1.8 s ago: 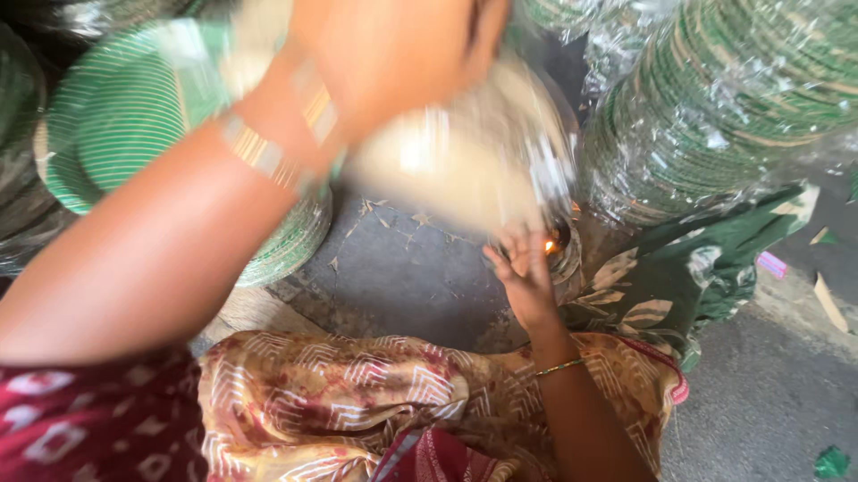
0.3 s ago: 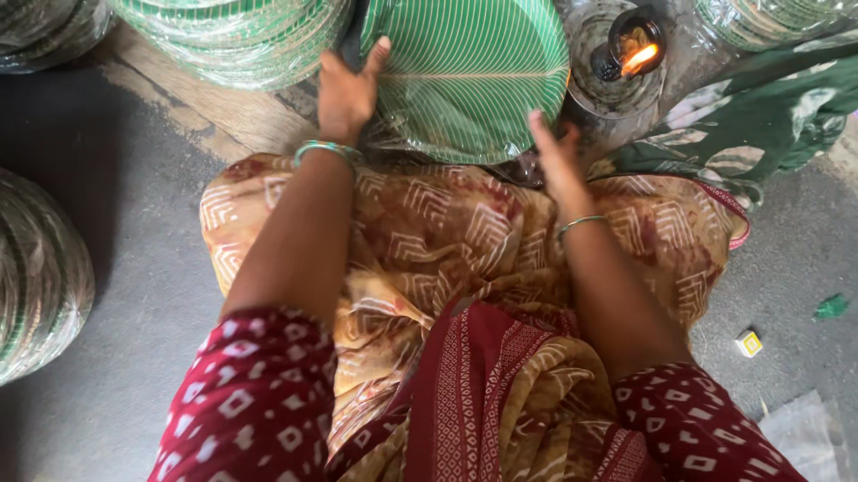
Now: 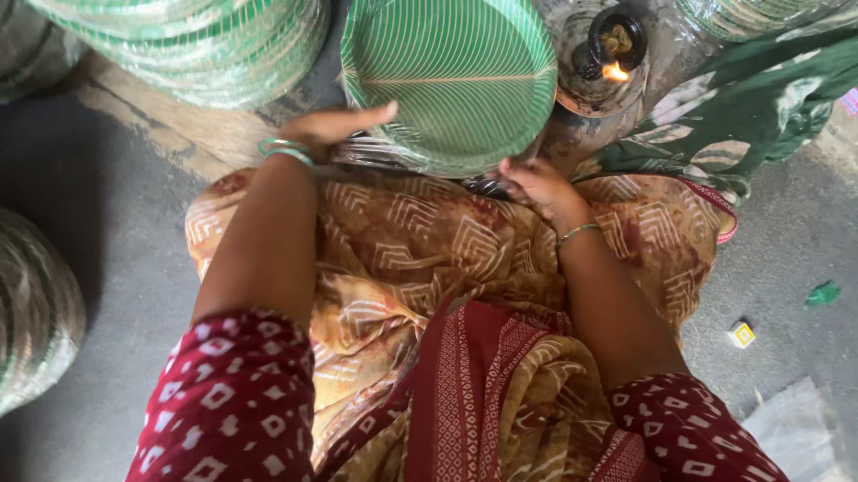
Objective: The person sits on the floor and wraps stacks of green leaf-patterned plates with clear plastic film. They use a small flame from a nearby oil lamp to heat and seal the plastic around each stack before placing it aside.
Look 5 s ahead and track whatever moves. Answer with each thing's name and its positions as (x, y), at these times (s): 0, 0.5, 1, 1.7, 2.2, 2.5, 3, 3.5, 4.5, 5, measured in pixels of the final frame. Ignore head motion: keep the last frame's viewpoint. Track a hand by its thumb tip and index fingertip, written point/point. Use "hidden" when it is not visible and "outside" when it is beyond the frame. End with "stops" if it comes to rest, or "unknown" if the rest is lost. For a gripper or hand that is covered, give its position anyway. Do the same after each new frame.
plastic-wrapped stack of green plates: (449, 78) (449, 80) (457, 81) (462, 73) (607, 110) (502, 66) (487, 122) (502, 124) (559, 139) (504, 121)
left hand: (391, 110)/(374, 124) (397, 127)/(391, 156) (401, 131)/(392, 158) (376, 137)/(379, 127) outside outside (451, 7)/(445, 7) outside (442, 82)/(453, 90) (451, 127)/(409, 105)
right hand: (504, 160)/(496, 172) (568, 164)/(563, 177) (530, 143)/(526, 162) (556, 152)/(553, 147) (631, 82)/(622, 65) (627, 103)/(613, 106) (596, 95)/(594, 88) (612, 106)/(628, 90) (673, 99)/(666, 95) (593, 102)/(587, 106)

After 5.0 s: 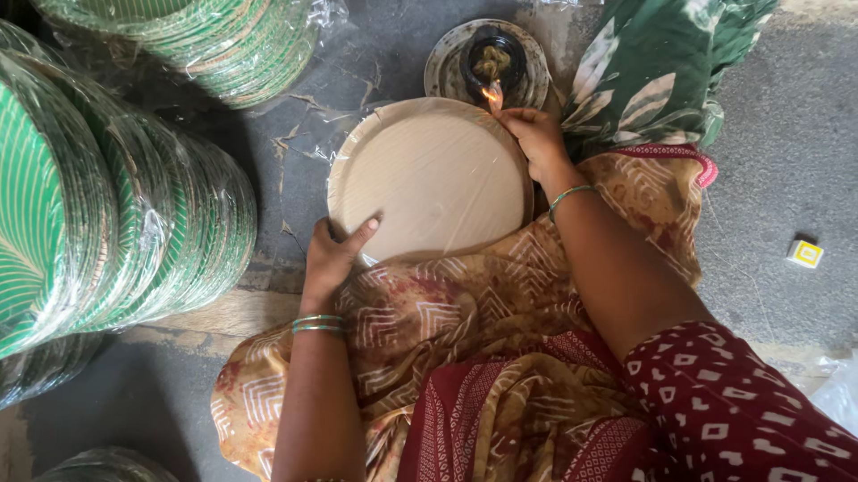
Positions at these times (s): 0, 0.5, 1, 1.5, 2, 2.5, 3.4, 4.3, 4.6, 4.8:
plastic-wrapped stack of green plates: (429, 183) (381, 198) (343, 167) (354, 169) (455, 236) (387, 200) (387, 190) (427, 191) (426, 178) (418, 174)
left hand: (375, 225)/(345, 222) (324, 242)/(274, 193) (329, 258)/(276, 222) (320, 259)/(310, 250) (207, 185)/(203, 186) (276, 158)/(273, 159) (283, 117)/(289, 120) (347, 191)/(336, 191) (358, 192)/(336, 187) (347, 189)/(328, 181)
right hand: (502, 116)/(501, 121) (489, 165)/(492, 144) (439, 196)/(442, 171) (454, 202)/(454, 206) (482, 90)/(482, 103) (471, 127)/(467, 124) (467, 147)/(465, 123) (492, 102)/(489, 104) stops

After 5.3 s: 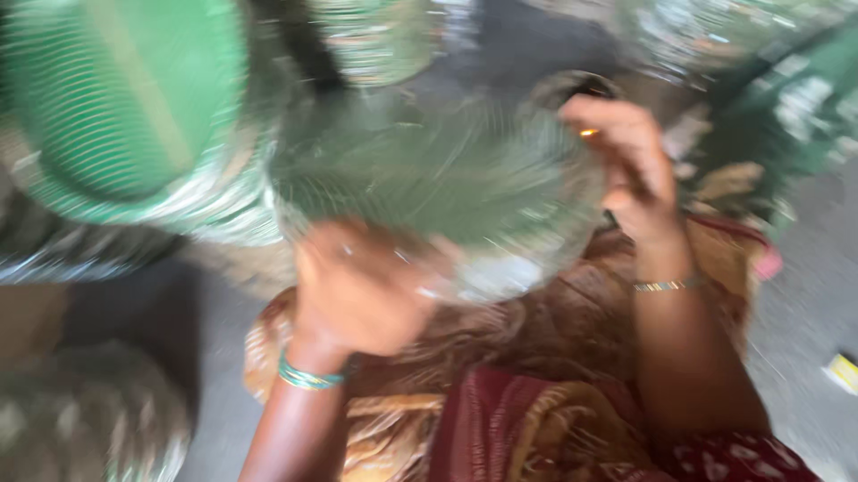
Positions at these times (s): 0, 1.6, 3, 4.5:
plastic-wrapped stack of green plates: (436, 194) (125, 94) stops
plastic-wrapped stack of green plates: hidden outside (435, 178) (488, 197)
left hand: (440, 287)/(407, 226) outside (382, 236)/(372, 240) (427, 118)/(421, 118)
right hand: (595, 194)/(588, 112) (543, 114)/(569, 71) (486, 239)/(492, 249) (578, 163)/(577, 162)

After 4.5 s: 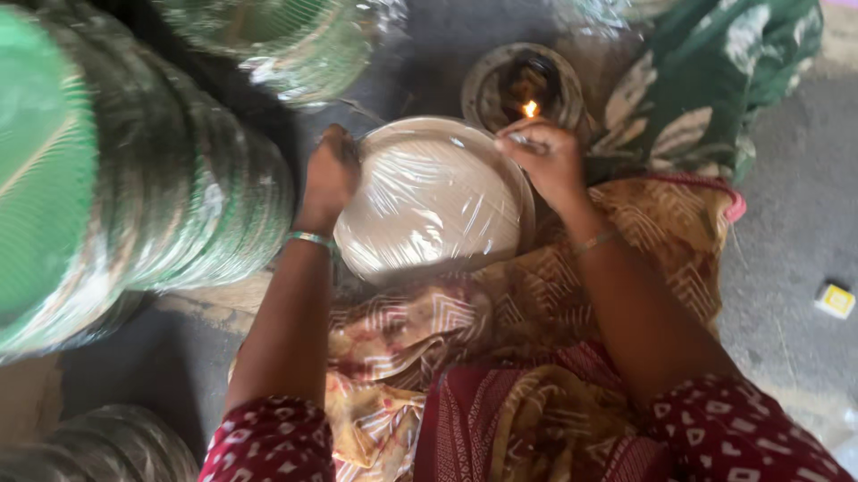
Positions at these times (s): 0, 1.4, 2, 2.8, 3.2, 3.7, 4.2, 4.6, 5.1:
plastic-wrapped stack of green plates: (432, 201) (446, 217) (478, 188) (420, 209) (376, 175) (386, 164) (478, 222) (404, 158) (440, 174)
left hand: (351, 141)/(347, 141) (374, 165)/(384, 157) (355, 198)/(369, 198) (365, 225)/(327, 191) (382, 272)/(352, 230) (359, 262)/(356, 257) (256, 187)/(238, 171) (303, 141)/(294, 127) (351, 119)/(349, 123)
right hand: (505, 146)/(505, 145) (450, 174)/(442, 150) (535, 103)/(530, 105) (511, 159)/(514, 146) (472, 169)/(475, 131) (478, 194)/(480, 203) (508, 101)/(505, 114) (518, 111)/(510, 121) (520, 109)/(516, 105)

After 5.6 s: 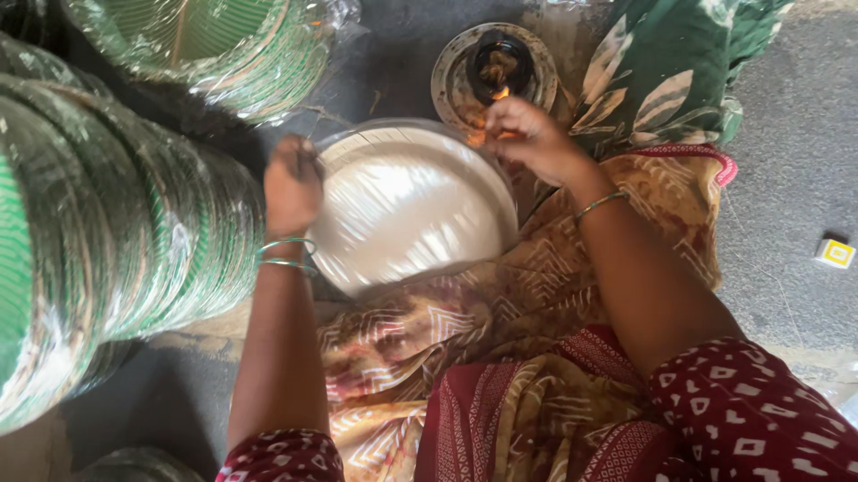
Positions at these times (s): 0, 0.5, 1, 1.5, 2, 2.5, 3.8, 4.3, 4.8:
plastic-wrapped stack of green plates: (409, 208) (412, 249) (449, 196) (421, 184) (166, 257) outside outside stops
plastic-wrapped stack of green plates: (181, 27) (181, 27) (181, 27) (181, 27) (181, 27) (181, 27) hidden (350, 213) (360, 194)
left hand: (309, 146)/(313, 152) (385, 167)/(379, 165) (361, 209)/(349, 204) (356, 199)/(334, 186) (303, 367)/(284, 393) (99, 269)/outside unknown
right hand: (494, 147)/(495, 126) (408, 184)/(402, 169) (512, 101)/(508, 104) (501, 113)/(496, 108) (402, 215)/(346, 147) (171, 248)/(115, 211) (447, 184)/(443, 134) (495, 104)/(485, 106) (477, 208)/(489, 194)

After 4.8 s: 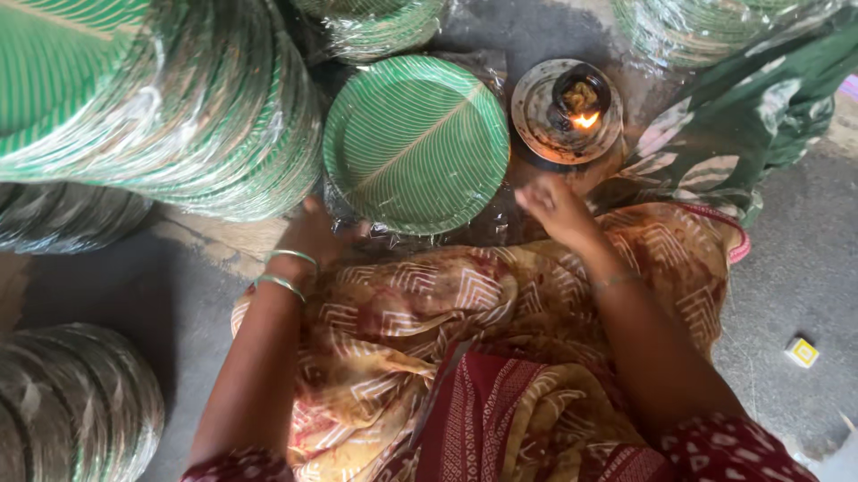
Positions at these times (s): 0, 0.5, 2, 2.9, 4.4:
plastic-wrapped stack of green plates: (416, 145) (420, 129) (481, 184) (486, 165) (488, 171)
left hand: (355, 223)/(316, 212) (369, 201)/(363, 209) (419, 98)/(413, 101) (462, 68)/(476, 64) (424, 165)/(396, 147)
right hand: (519, 200)/(532, 192) (485, 206)/(487, 219) (566, 132)/(564, 126) (545, 161)/(552, 128) (579, 137)/(578, 134)

